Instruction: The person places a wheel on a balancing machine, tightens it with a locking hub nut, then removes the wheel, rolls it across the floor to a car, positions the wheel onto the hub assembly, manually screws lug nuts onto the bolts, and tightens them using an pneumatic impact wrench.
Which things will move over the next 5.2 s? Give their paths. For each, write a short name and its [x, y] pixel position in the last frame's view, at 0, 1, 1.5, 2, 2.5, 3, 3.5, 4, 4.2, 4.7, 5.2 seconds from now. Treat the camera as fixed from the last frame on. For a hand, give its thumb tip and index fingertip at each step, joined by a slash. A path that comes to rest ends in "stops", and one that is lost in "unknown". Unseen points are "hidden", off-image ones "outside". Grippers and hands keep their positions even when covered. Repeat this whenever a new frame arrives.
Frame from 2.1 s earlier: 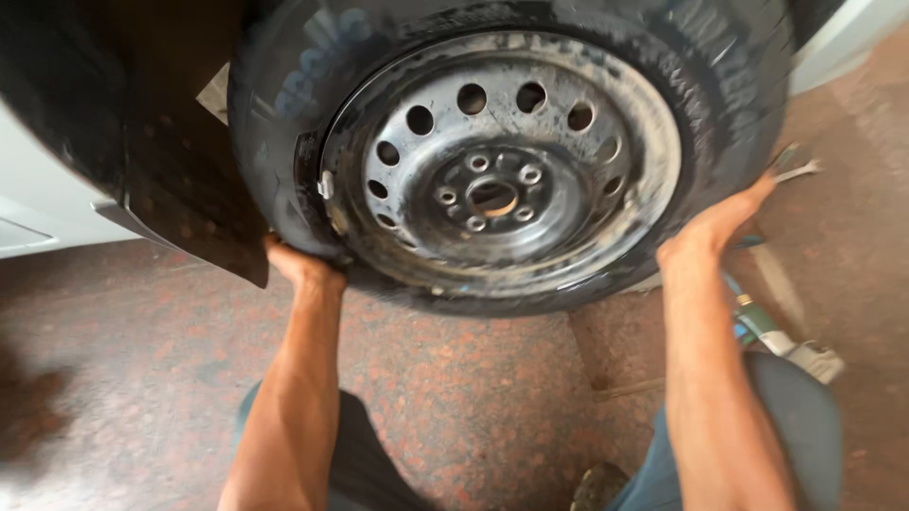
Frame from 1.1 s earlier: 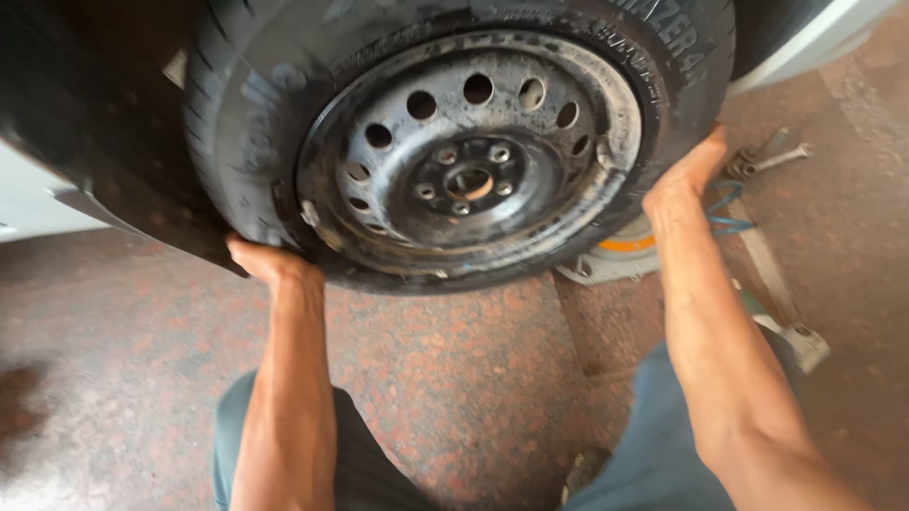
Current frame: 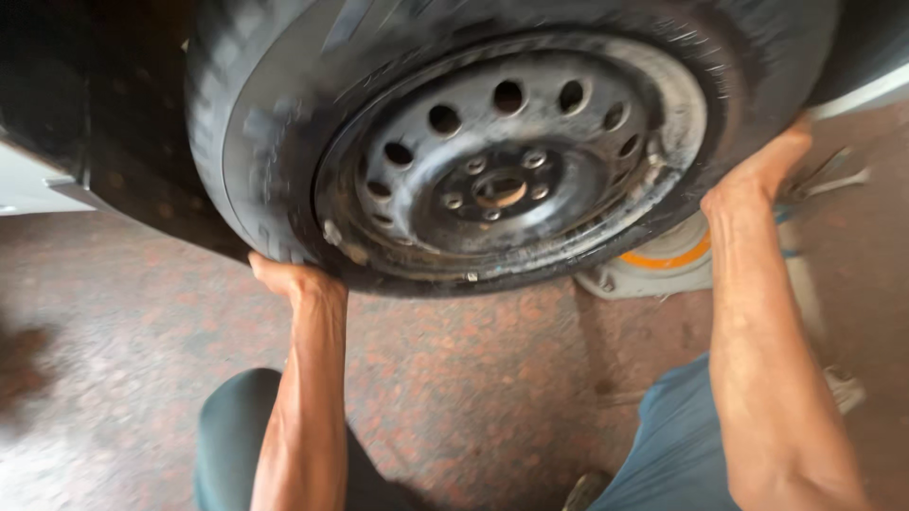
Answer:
steel wheel with black tire: [497, 142] [498, 148] [484, 188] [522, 170] [486, 173] [490, 176] [489, 181] [493, 187] [494, 189] [500, 188] [503, 197]
metal lug nut: hidden hidden hidden [355, 345] [522, 214] [512, 211] [515, 213] [519, 221] [520, 229] [526, 228] [532, 236]
left hand: [254, 239]/[278, 205] [266, 246]/[291, 209] [401, 266]/[431, 249] [491, 252]/[444, 249] [391, 258]/[427, 255] [391, 262]/[428, 245] [400, 269]/[443, 247] [405, 271]/[460, 240] [406, 272]/[461, 237] [415, 273]/[465, 254] [415, 283]/[472, 257]
right hand: [809, 94]/[767, 62] [832, 140]/[805, 96] [478, 296]/[489, 271] [366, 347]/[362, 332] [515, 226]/[530, 211] [502, 215]/[513, 213] [519, 219]/[517, 218] [524, 224]/[509, 231] [525, 233]/[518, 234] [523, 233]/[507, 250] [539, 239]/[518, 252]

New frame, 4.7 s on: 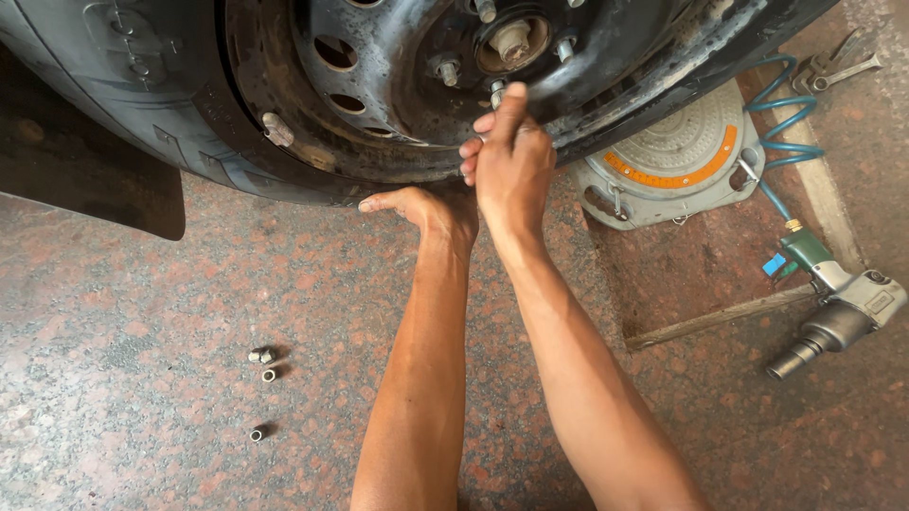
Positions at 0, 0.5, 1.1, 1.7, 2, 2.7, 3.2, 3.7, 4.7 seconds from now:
steel wheel with black tire: [457, 80] [463, 89] [469, 100] [477, 102] [479, 104] [485, 115] [487, 116] [489, 120] [495, 127]
metal lug nut: [497, 98] [507, 108] [519, 119] [529, 128] [523, 126] [532, 136] [534, 139] [536, 141] [544, 145]
left hand: [365, 196]/[425, 174] [366, 207]/[434, 175] [373, 207]/[439, 175] [379, 210]/[442, 182] [380, 222]/[441, 180] [383, 234]/[434, 194] [384, 235]/[433, 200] [387, 239]/[435, 199] [388, 242]/[443, 185]
right hand: [494, 104]/[476, 136] [516, 108]/[490, 136] [510, 107]/[511, 123] [524, 115]/[523, 127] [536, 125]/[506, 143] [547, 131]/[516, 149] [555, 130]/[515, 149] [551, 130]/[519, 147] [555, 130]/[532, 152]

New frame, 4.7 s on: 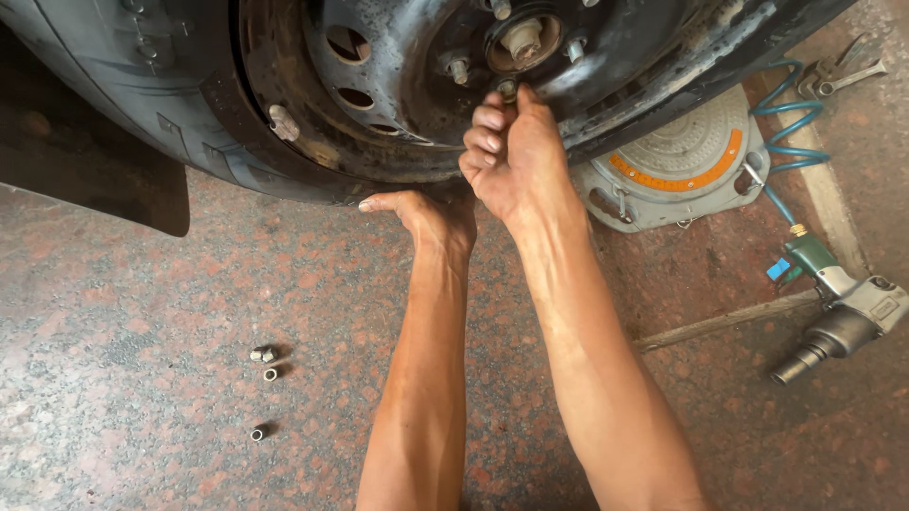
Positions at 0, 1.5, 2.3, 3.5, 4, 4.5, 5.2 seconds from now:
steel wheel with black tire: [466, 80] [536, 146] stops
metal lug nut: [507, 89] hidden [532, 116] stops
metal lug nut: [270, 373] hidden [429, 222] [600, 76] [581, 64] [591, 71] [602, 85]
metal lug nut: [257, 355] hidden [275, 320] [493, 127] [480, 149] [479, 146] [498, 158]
left hand: [361, 199]/[421, 150] [259, 342]/[244, 327] [286, 307]/[281, 297] [491, 117]/[484, 106] [478, 155]/[467, 134] [480, 146]/[471, 130] [499, 164]/[493, 143]
right hand: [523, 81]/[498, 100] [328, 286]/[328, 286] [435, 223]/[438, 210] [574, 60]/[596, 56] [575, 74]/[558, 101] [591, 67]/[573, 92] [600, 83]/[593, 86]

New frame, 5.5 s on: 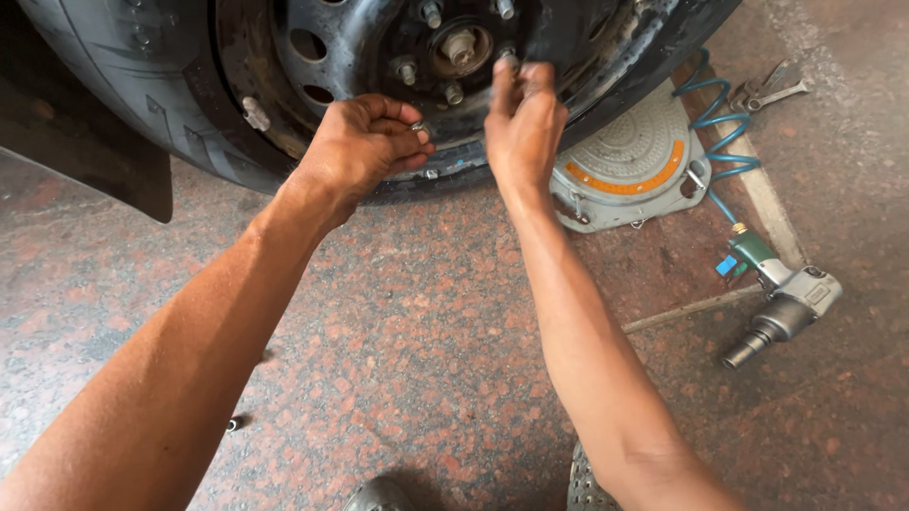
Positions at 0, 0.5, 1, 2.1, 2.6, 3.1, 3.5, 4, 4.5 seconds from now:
metal lug nut: [507, 61] [511, 65] [512, 67] [515, 71] [515, 72] stops
metal lug nut: [419, 126] [420, 128] [422, 130] [427, 138] [432, 138] [436, 127] [439, 118] [428, 102] [429, 104]
left hand: [422, 133]/[420, 123] [422, 134]/[421, 123] [425, 135]/[423, 123] [428, 143]/[426, 132] [435, 145]/[433, 132] [433, 131]/[431, 152] [416, 149]/[413, 162] [300, 389]/[288, 342] [312, 304]/[311, 293]
right hand: [511, 65]/[508, 83] [505, 69]/[517, 76] [495, 70]/[520, 60] [502, 71]/[521, 65] [532, 77]/[510, 104] [465, 119]/[454, 118] [431, 131]/[439, 104] [415, 110]/[432, 106] [423, 111]/[424, 117]

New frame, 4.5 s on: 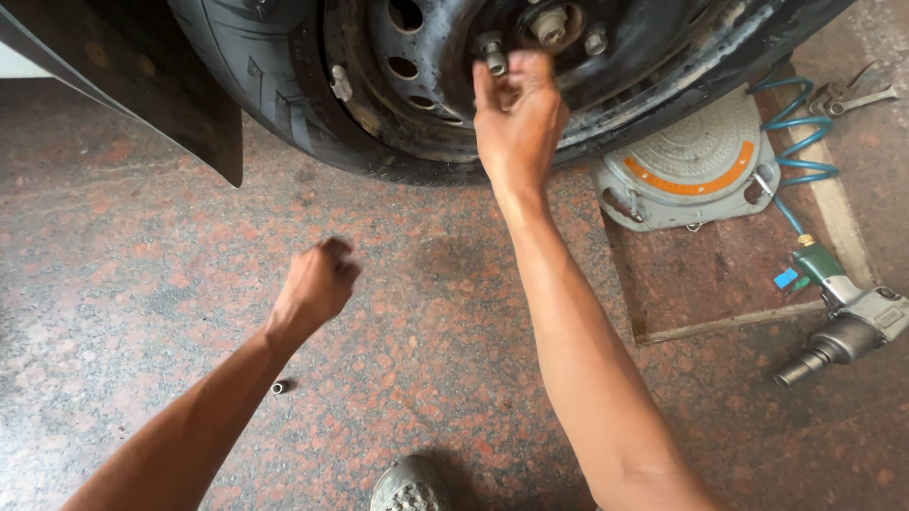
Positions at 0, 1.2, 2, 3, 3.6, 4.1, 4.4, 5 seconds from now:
metal lug nut: hidden [576, 67] [608, 0] outside outside outside outside hidden
left hand: [351, 264]/[350, 254] [486, 61]/[503, 93] [493, 47]/[491, 77] [497, 76]/[464, 72] [499, 69]/[463, 76] [509, 71]/[467, 52] [488, 70]/[478, 42] [437, 106]/[469, 68]
right hand: [491, 67]/[487, 78] [562, 79]/[582, 42] [592, 12]/outside outside/[587, 49] [605, 5]/[590, 41] outside/[591, 35] outside/[604, 38] [537, 90]/[534, 117]

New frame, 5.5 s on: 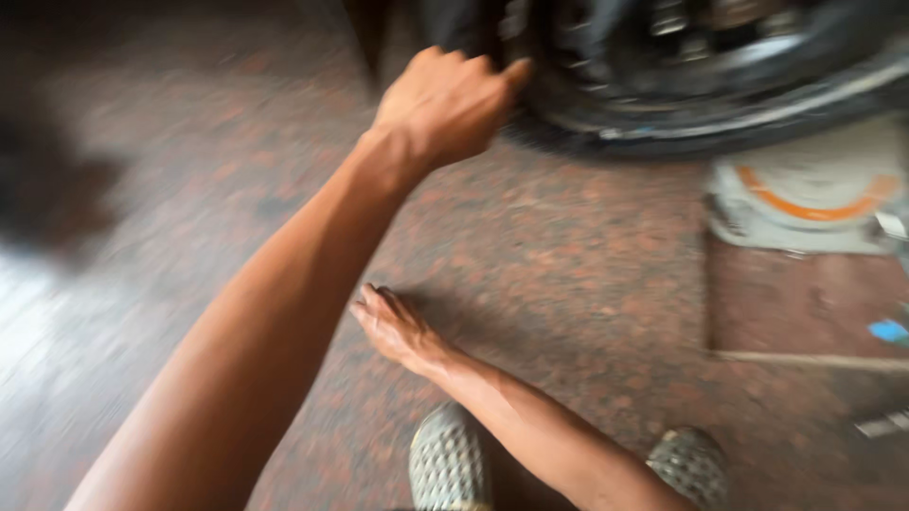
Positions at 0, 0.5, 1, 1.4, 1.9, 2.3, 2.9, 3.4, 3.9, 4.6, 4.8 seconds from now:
metal lug nut: hidden [732, 2] outside hidden hidden hidden hidden outside hidden hidden hidden
pneumatic impact wrench: [886, 423] [886, 423] [886, 423] [886, 423] [886, 423] [886, 423] [886, 423] outside outside [832, 391] [902, 447]
left hand: [491, 92]/[517, 61] [609, 80]/[613, 58] [568, 89]/[554, 89] [578, 102]/[560, 108] [566, 121]/[547, 118] [564, 130]/[544, 126] [574, 181]/[553, 172] [600, 261]/[572, 256] [593, 315]/[576, 307] [616, 198]/[702, 217] [623, 133]/[691, 183]
right hand: [375, 311]/[354, 293] [726, 17]/outside outside outside outside outside [677, 163]/[704, 173] [905, 368]/[875, 352] outside/[874, 377] [783, 370]/[772, 285] [757, 386]/[743, 258]

